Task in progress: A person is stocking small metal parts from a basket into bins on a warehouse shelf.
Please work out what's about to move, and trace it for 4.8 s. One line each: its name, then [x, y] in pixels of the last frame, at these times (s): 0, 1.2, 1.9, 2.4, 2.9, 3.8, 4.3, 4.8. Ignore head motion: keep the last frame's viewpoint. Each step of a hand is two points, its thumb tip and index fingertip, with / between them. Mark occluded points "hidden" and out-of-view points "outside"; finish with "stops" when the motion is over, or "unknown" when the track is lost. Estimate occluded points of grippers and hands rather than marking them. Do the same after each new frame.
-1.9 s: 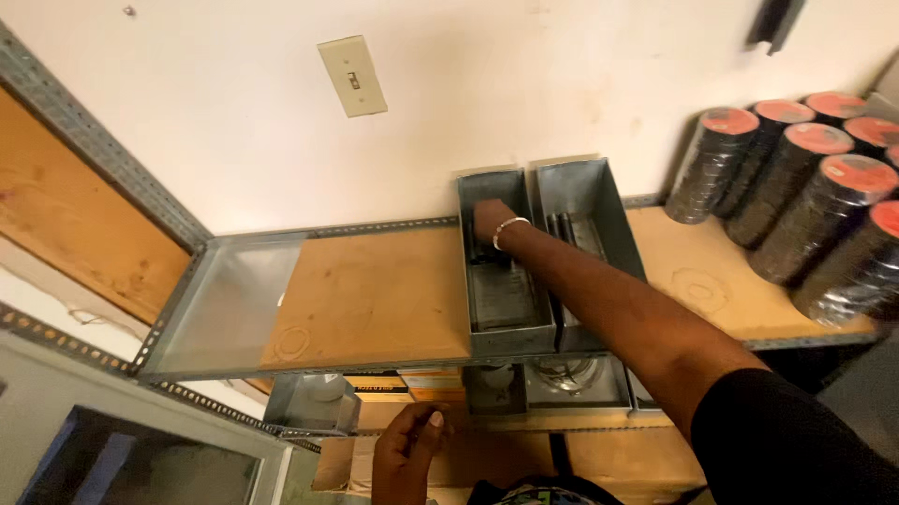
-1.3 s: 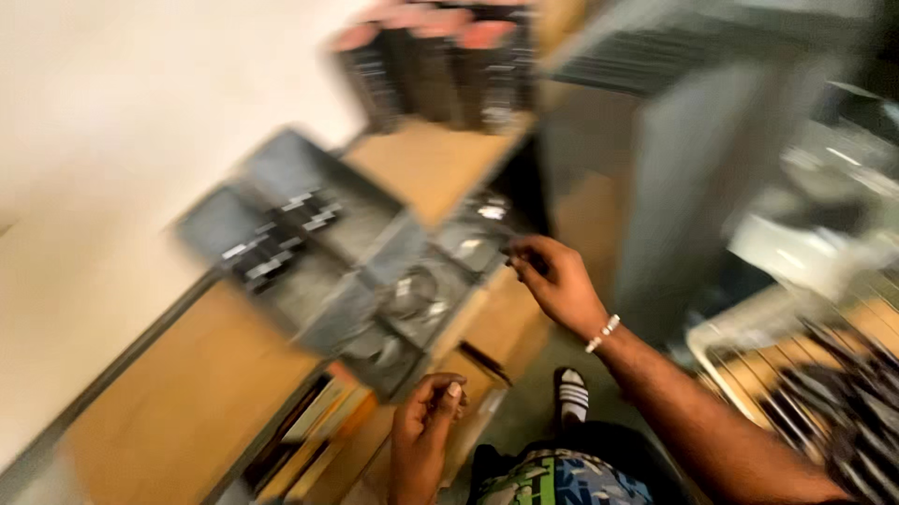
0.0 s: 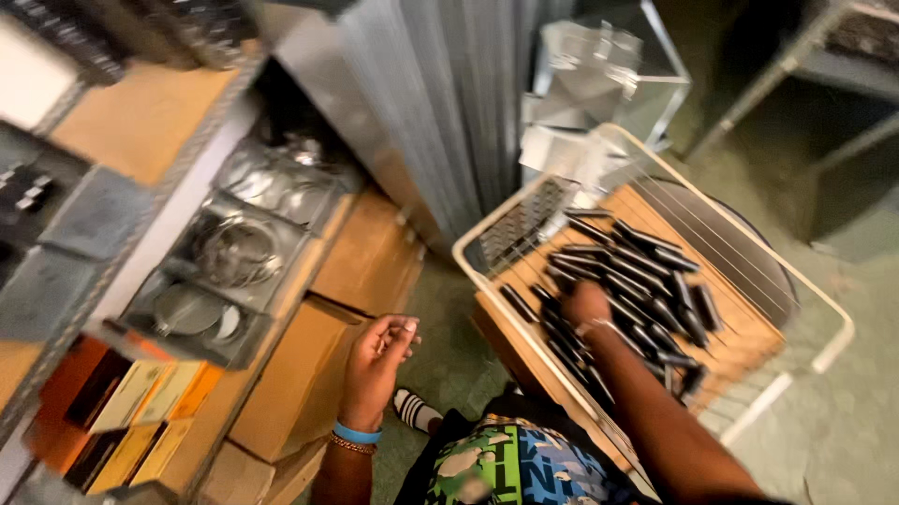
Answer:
black steel pipe nipple: [565, 288] [60, 179] [41, 168] hidden hidden hidden hidden hidden
black steel pipe nipple: hidden hidden hidden hidden [578, 280] [553, 257] [355, 190] [42, 164]
left hand: [411, 326]/[417, 328] [76, 335]/[113, 327] [87, 342]/[123, 332] [247, 301]/[265, 299] [394, 297]/[403, 296] [345, 343]/[356, 342] [159, 333]/[180, 332] outside
right hand: [555, 294]/[568, 294] [65, 179]/[78, 179] [38, 162]/[27, 153] [385, 221]/[377, 205] [565, 291]/[574, 279] [547, 262]/[557, 253] [346, 196]/[357, 188] [31, 171]/[60, 149]

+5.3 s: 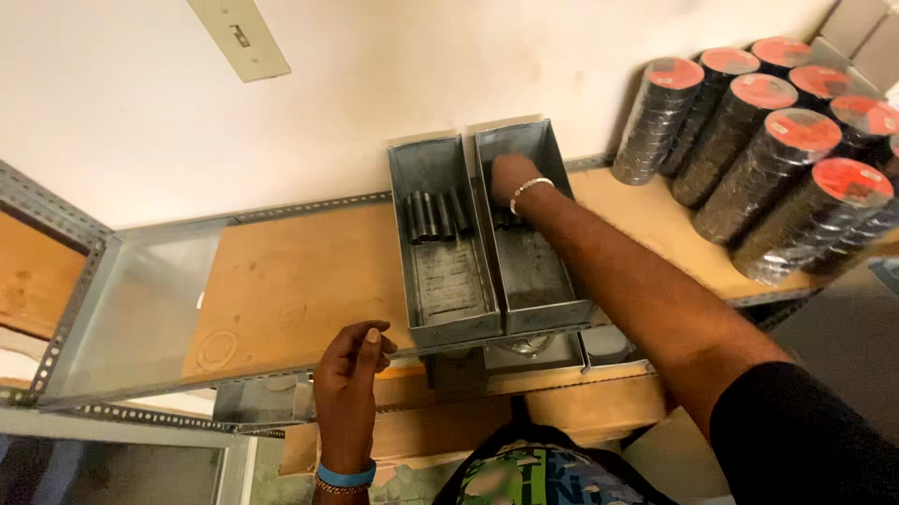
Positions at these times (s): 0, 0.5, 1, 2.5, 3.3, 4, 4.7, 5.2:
black steel pipe nipple: hidden hidden hidden outside [578, 225] [521, 177] hidden hidden
left hand: [373, 332]/[390, 329] [463, 384]/[478, 387] outside outside [438, 361]/[448, 359] [418, 373]/[431, 375] [521, 447]/[528, 450] [593, 477]/[587, 482]
right hand: [503, 184]/[505, 189] [675, 339]/[682, 317] outside outside [569, 236]/[583, 219] [525, 179]/[527, 171] outside outside

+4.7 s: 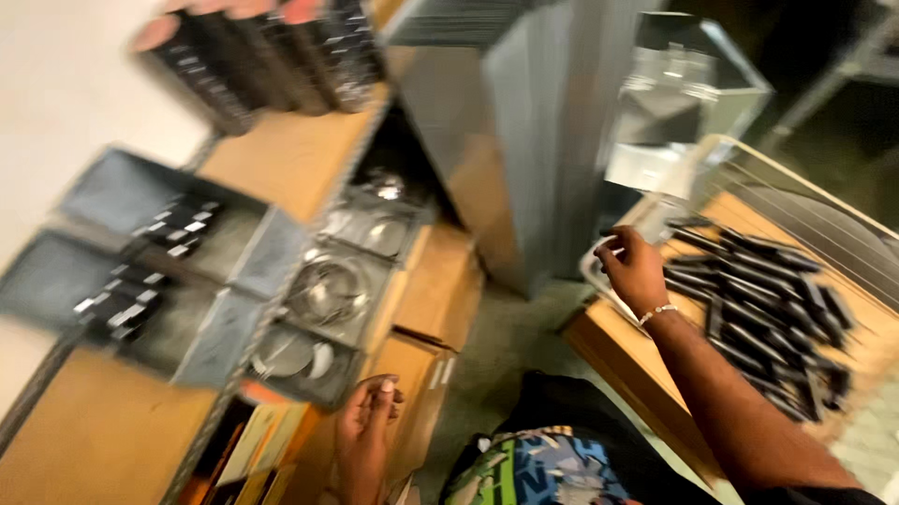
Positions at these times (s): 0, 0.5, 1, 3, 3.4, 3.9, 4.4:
black steel pipe nipple: hidden hidden hidden hidden hidden [683, 282] [674, 264]
left hand: [386, 388]/[396, 383] [438, 343]/[443, 349] [397, 379]/[402, 376] [407, 479]/[405, 471] [470, 344]/[473, 347] [541, 299]/[540, 301] [475, 318]/[479, 319]
right hand: [598, 249]/[602, 236] [678, 304]/[679, 290] [654, 281]/[661, 262] [345, 229]/[338, 218] [655, 269]/[650, 256] [691, 307]/[693, 291] [672, 275]/[677, 262]

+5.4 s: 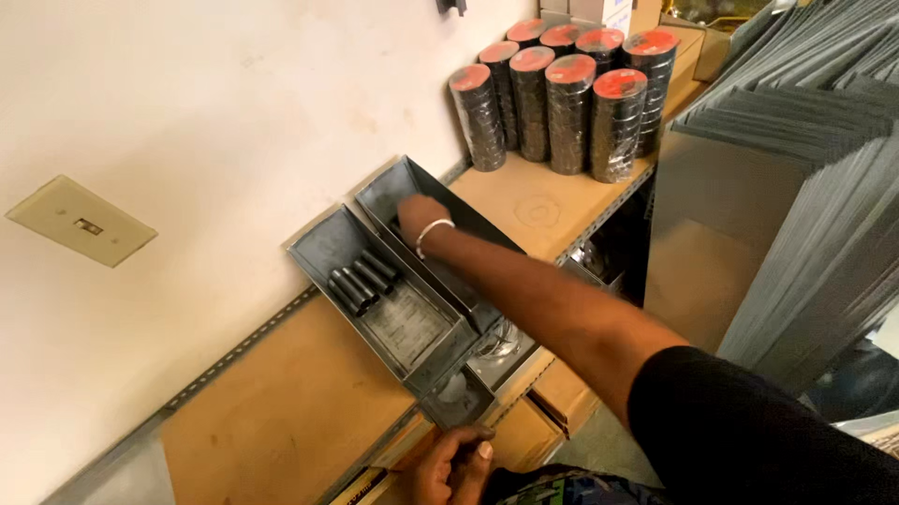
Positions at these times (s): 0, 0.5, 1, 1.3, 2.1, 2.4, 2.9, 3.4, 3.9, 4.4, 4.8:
black steel pipe nipple: hidden hidden hidden hidden outside [816, 363] [443, 212] [420, 221] hidden hidden hidden
left hand: [486, 443]/[493, 436] [530, 415]/[537, 410] [799, 448]/[791, 443] outside outside [820, 377]/[792, 378] [459, 217]/[443, 233] [414, 193]/[411, 200] [831, 362]/[785, 358] outside outside
right hand: [409, 220]/[412, 226] [463, 209]/[454, 197] outside outside outside outside [762, 363]/[756, 337] [760, 379]/[756, 350] outside outside outside

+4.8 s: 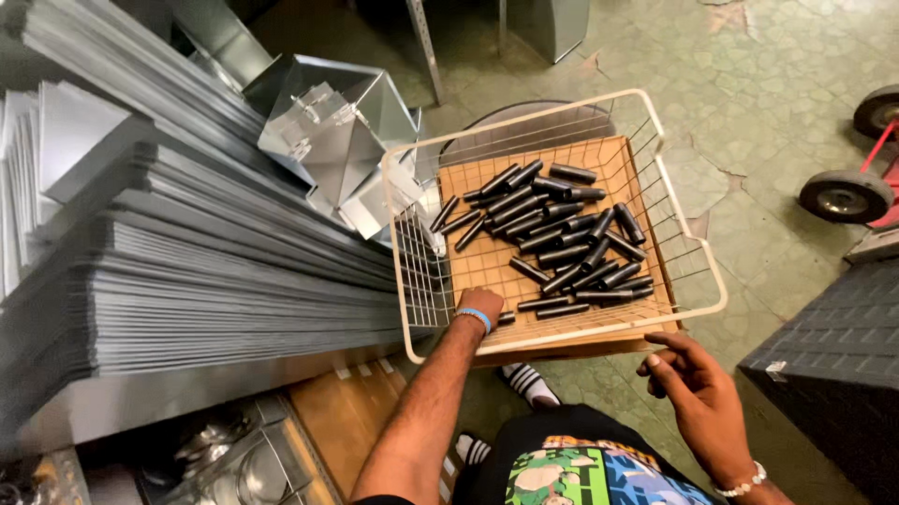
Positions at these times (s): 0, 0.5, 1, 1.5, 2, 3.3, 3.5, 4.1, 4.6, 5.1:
black steel pipe nipple: [500, 318] [465, 286] outside outside outside hidden hidden hidden hidden hidden
black steel pipe nipple: hidden hidden hidden hidden hidden [470, 239] [464, 224] [455, 217] [241, 456] outside
left hand: [492, 313]/[494, 308] [469, 297]/[457, 297] outside outside outside [314, 458]/[294, 458] outside outside outside outside
right hand: [653, 361]/[649, 336] [567, 321]/[561, 300] [404, 354]/[387, 338] [340, 365]/[325, 361] [379, 332]/[356, 324] [478, 247]/[464, 246] [477, 237]/[466, 231] [455, 223]/[455, 213] [239, 462]/[243, 443] outside

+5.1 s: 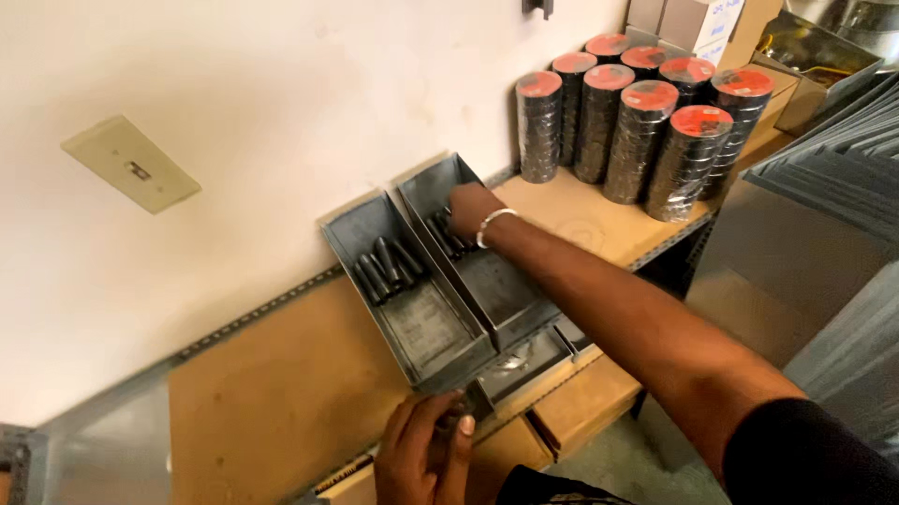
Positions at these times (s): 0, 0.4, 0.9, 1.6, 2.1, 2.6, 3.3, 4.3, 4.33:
black steel pipe nipple: hidden hidden hidden outside outside [854, 417] [457, 219] hidden hidden
left hand: [464, 421]/[462, 395] [479, 407]/[482, 389] [637, 431]/[626, 429] [779, 466]/[759, 456] [730, 463]/[713, 458] [636, 440]/[626, 436] [516, 444]/[506, 438] [692, 477]/[681, 468] [701, 479]/[690, 469]
right hand: [457, 224]/[463, 218] [454, 208]/[453, 199] [820, 390]/[830, 370] outside outside [855, 434]/[858, 409] [462, 216]/[467, 214] outside outside

